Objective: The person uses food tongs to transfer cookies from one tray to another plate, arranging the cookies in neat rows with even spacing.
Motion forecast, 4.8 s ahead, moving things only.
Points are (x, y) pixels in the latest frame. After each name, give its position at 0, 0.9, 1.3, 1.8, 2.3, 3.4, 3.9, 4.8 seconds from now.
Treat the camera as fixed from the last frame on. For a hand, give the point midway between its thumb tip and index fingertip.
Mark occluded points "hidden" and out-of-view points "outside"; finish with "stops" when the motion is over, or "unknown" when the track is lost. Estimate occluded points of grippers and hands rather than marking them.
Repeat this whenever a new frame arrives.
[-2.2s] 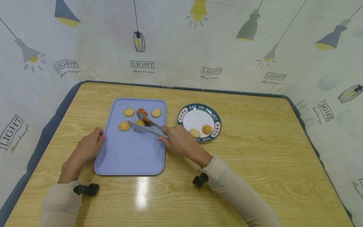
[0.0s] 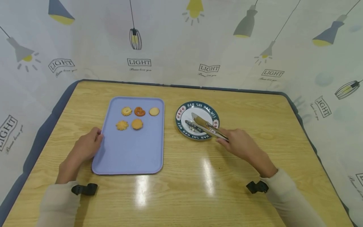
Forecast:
metal food tongs: (209, 129) (197, 122) (179, 120) (164, 122) (163, 123) (197, 120) (219, 128) (218, 127)
right hand: (214, 134) (206, 132) (189, 129) (175, 130) (175, 131) (206, 127) (224, 133) (227, 137)

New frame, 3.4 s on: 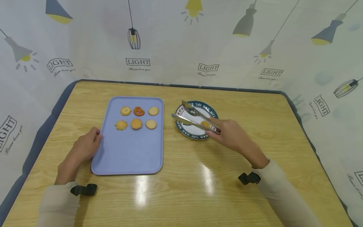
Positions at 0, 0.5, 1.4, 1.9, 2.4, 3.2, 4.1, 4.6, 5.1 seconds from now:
metal food tongs: (197, 119) (218, 127) (218, 127) (216, 125) (194, 124) (149, 141) (162, 122) (203, 109) (245, 112)
golden swirl cookie: (205, 125) (205, 125) (206, 119) (202, 117) (179, 114) (133, 135) (134, 141) stops
right hand: (206, 127) (223, 132) (226, 137) (222, 134) (203, 134) (162, 147) (173, 132) (209, 120) (247, 121)

